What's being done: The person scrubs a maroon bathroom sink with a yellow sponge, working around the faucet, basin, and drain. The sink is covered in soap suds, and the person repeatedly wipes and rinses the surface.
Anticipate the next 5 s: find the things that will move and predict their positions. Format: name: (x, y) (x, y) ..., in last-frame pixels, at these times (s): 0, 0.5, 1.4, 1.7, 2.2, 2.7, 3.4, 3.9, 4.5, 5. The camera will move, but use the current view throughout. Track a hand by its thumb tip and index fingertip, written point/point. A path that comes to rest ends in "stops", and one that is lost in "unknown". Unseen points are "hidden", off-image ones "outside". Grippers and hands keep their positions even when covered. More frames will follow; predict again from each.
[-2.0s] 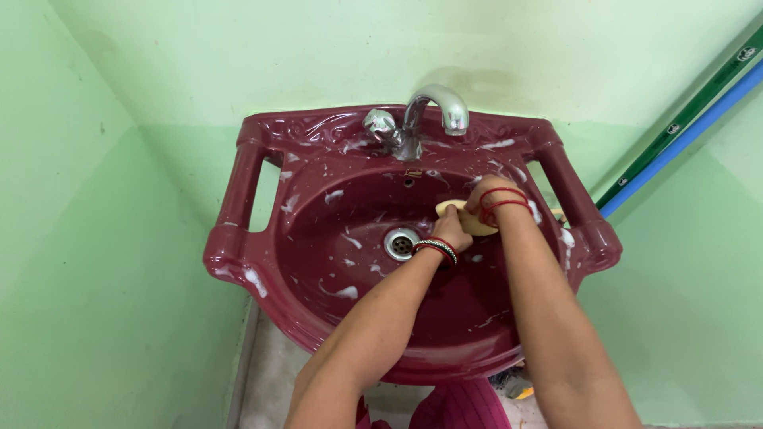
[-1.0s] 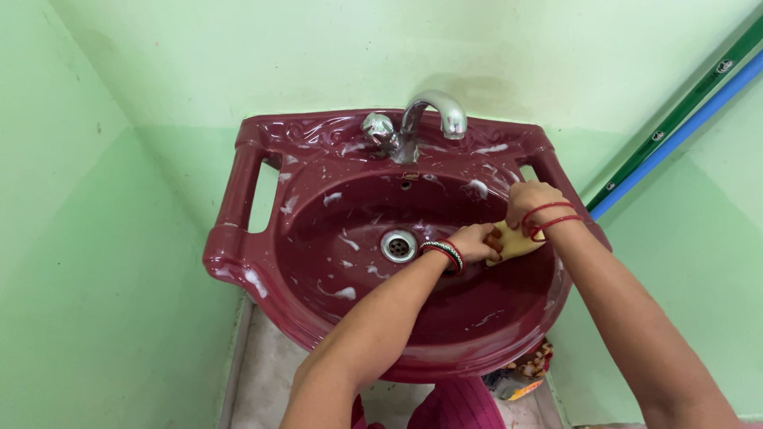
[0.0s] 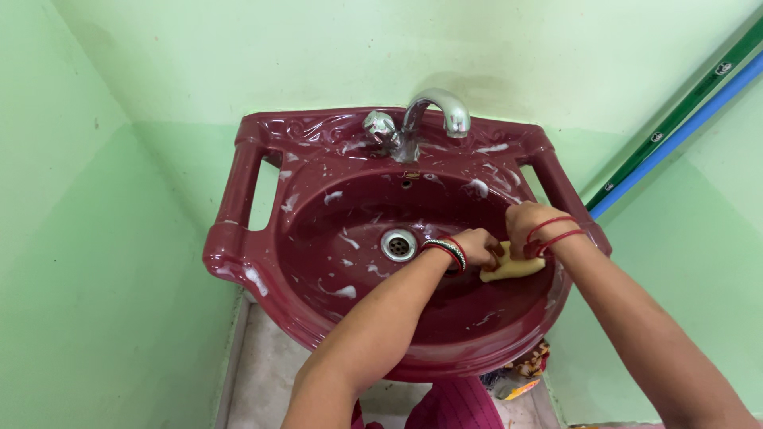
yellow sponge: (513, 263) (472, 228) (501, 262) (489, 289) (483, 261) (518, 284) (469, 298) (473, 262) (478, 286) (450, 274)
left hand: (492, 267)/(499, 255) (468, 256)/(466, 238) (487, 260)/(501, 247) (479, 285)/(481, 283) (467, 268)/(475, 252) (492, 284)/(512, 277) (458, 285)/(460, 291) (457, 263)/(460, 255) (464, 277)/(476, 278) (443, 256)/(445, 252)
right hand: (522, 258)/(528, 248) (485, 234)/(477, 222) (500, 241)/(509, 229) (491, 277)/(496, 277) (483, 247)/(489, 239) (519, 270)/(534, 269) (482, 291)/(474, 289) (483, 247)/(483, 245) (489, 276)/(486, 274) (468, 268)/(461, 262)

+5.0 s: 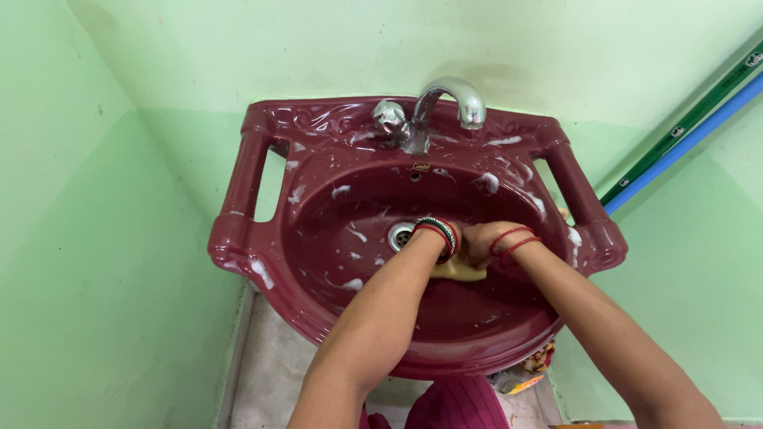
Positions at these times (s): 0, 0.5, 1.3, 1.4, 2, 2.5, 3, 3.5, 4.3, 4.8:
yellow sponge: (458, 269) (442, 265) (450, 263) (450, 262) (442, 267) (413, 278) (425, 264) (382, 265) (409, 232) (420, 221)
left hand: (451, 251)/(452, 246) (439, 238)/(437, 233) (436, 259)/(437, 255) (434, 257)/(437, 251) (427, 262)/(431, 259) (411, 241)/(409, 231) (418, 250)/(414, 242) (403, 239)/(393, 230) (396, 227)/(390, 219) (411, 230)/(426, 221)
right hand: (476, 265)/(469, 258) (457, 257)/(448, 252) (460, 254)/(467, 251) (457, 251)/(463, 251) (452, 255)/(453, 253) (436, 280)/(414, 278) (440, 267)/(435, 268) (430, 272)/(402, 266) (439, 251)/(413, 237) (443, 247)/(434, 240)

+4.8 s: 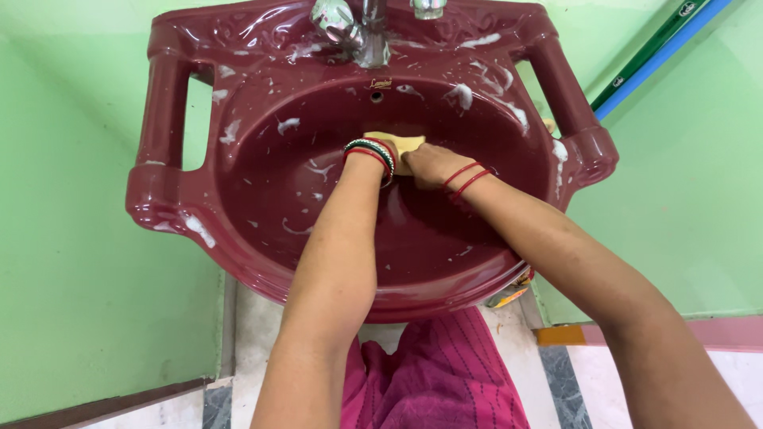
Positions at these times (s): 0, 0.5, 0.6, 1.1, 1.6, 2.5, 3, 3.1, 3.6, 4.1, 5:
yellow sponge: (397, 149) (400, 144) (398, 144) (403, 140) (394, 190) (410, 201) (412, 212) (411, 213) (403, 215) (405, 227) (362, 254)
left hand: (388, 161)/(404, 149) (389, 165)/(405, 153) (390, 163)/(406, 152) (390, 165)/(404, 153) (389, 163)/(403, 150) (405, 176)/(418, 165) (407, 174)/(419, 164) (406, 177)/(418, 166) (404, 196)/(416, 191) (400, 197)/(411, 191) (353, 250)/(365, 245)
right hand: (423, 176)/(413, 169) (421, 164)/(421, 164) (420, 168)/(420, 166) (424, 159)/(422, 156) (421, 180)/(404, 178) (428, 190)/(407, 184) (423, 207)/(415, 204) (425, 205)/(418, 202) (419, 206)/(419, 203) (415, 220)/(396, 219) (383, 253)/(373, 246)

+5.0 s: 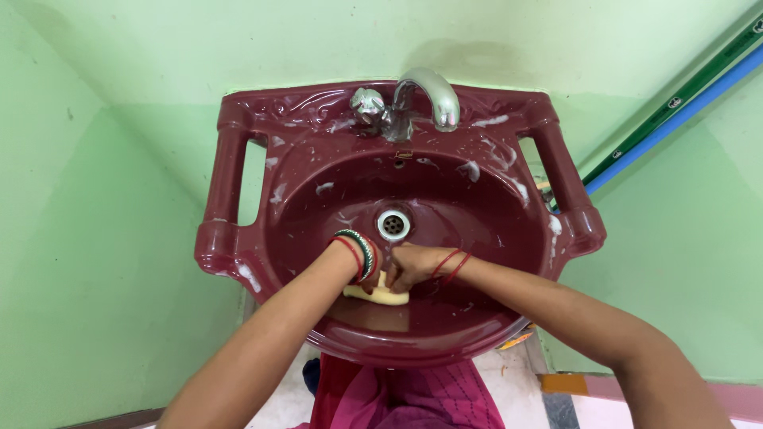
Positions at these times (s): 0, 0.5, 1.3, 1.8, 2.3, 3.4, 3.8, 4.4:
yellow sponge: (378, 292) (393, 281) (360, 291) (389, 289) (359, 303) (360, 307) (323, 297) (310, 264)
left hand: (370, 288)/(381, 283) (381, 270)/(389, 262) (346, 285)/(347, 278) (370, 285)/(378, 282) (339, 298)/(344, 291) (337, 304)/(350, 301) (301, 287)/(305, 274) (339, 290)/(329, 249)
right hand: (398, 292)/(389, 285) (407, 279)/(398, 270) (379, 291)/(375, 284) (409, 290)/(402, 284) (380, 308)/(373, 305) (381, 311)/(373, 308) (343, 301)/(335, 295) (340, 276)/(341, 259)

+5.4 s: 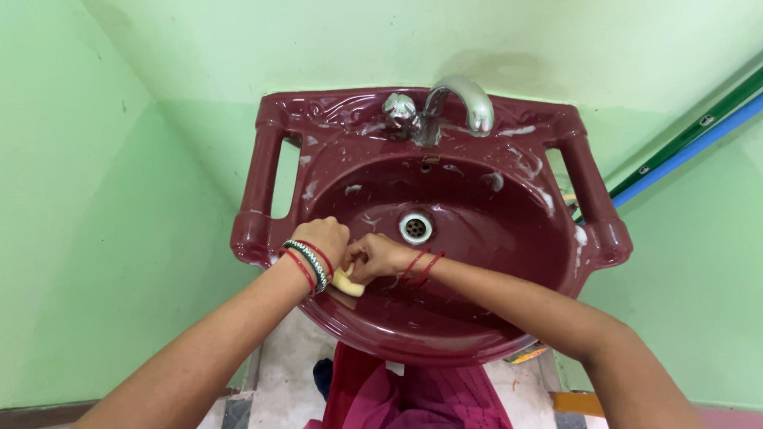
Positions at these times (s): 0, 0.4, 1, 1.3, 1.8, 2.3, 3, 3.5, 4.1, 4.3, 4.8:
yellow sponge: (342, 280) (325, 253) (323, 188) (339, 184) (340, 182) (356, 169) (344, 164) (342, 153) (344, 151) (340, 150) (351, 145)
left hand: (339, 254)/(334, 245) (324, 248)/(319, 219) (324, 224)/(319, 203) (332, 205)/(329, 183) (330, 190)/(329, 172) (349, 169)/(347, 158) (334, 170)/(324, 164) (335, 168)/(332, 161) (342, 168)/(338, 170) (339, 164)/(331, 168) (349, 157)/(344, 155)
right hand: (354, 281)/(350, 271) (331, 249)/(332, 238) (324, 239)/(329, 222) (329, 225)/(335, 209) (330, 221)/(340, 206) (342, 204)/(354, 186) (355, 199)/(346, 157) (358, 181)/(344, 152) (358, 181)/(344, 154) (354, 173)/(339, 150) (365, 163)/(351, 142)

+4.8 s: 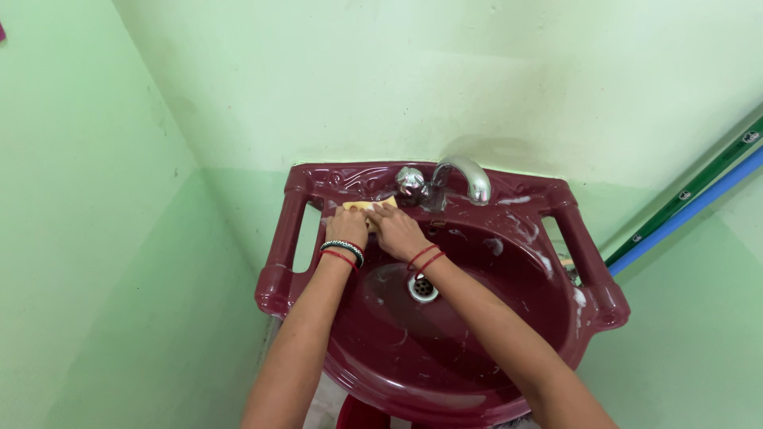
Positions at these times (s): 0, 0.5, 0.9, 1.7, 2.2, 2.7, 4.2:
yellow sponge: (368, 211) (366, 210) (374, 205) (373, 200) (390, 203) (381, 201) (423, 210)
left hand: (366, 221)/(361, 220) (364, 224)/(359, 220) (368, 213)/(366, 215) (364, 207)/(364, 210) (382, 210)/(383, 213) (375, 208)/(378, 209) (414, 221)/(417, 218)
right hand: (380, 227)/(368, 209) (380, 227)/(366, 210) (385, 220)/(373, 203) (385, 216)/(372, 197) (403, 219)/(390, 201) (397, 218)/(386, 198) (431, 230)/(424, 212)

